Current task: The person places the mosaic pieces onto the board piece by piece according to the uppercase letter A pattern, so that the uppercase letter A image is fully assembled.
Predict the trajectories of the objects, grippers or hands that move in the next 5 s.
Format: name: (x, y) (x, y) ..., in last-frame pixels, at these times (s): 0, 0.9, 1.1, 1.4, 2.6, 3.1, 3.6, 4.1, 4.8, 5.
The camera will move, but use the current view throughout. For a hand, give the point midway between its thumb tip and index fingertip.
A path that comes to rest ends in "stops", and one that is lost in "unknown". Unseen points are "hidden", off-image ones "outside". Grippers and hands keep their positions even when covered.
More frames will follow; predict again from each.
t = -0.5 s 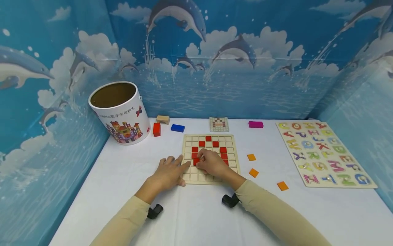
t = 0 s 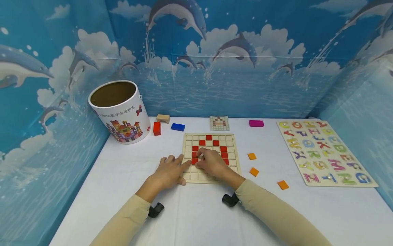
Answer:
orange square mosaic tile: (252, 156) (252, 156) (252, 156) (251, 155) (246, 149) (210, 151) (203, 155) stops
right hand: (202, 161) (265, 150) (261, 151) (257, 155) (250, 148) (215, 151) (210, 155) (214, 150) (258, 171) (258, 171)

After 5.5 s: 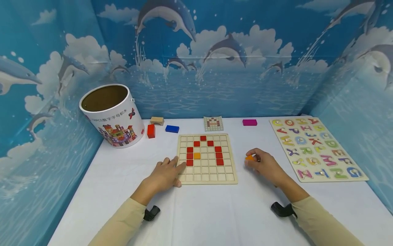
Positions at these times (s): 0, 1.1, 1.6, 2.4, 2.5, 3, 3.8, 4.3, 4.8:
orange square mosaic tile: (249, 158) (211, 151) (204, 155) stops
orange square mosaic tile: (277, 182) (277, 182) (277, 182) (277, 182) (277, 182) (277, 181) (278, 181) (278, 162) (238, 145)
right hand: (251, 159) (216, 151) (210, 156) (242, 158) (257, 161) (280, 179) (280, 183) (280, 160) (244, 146)

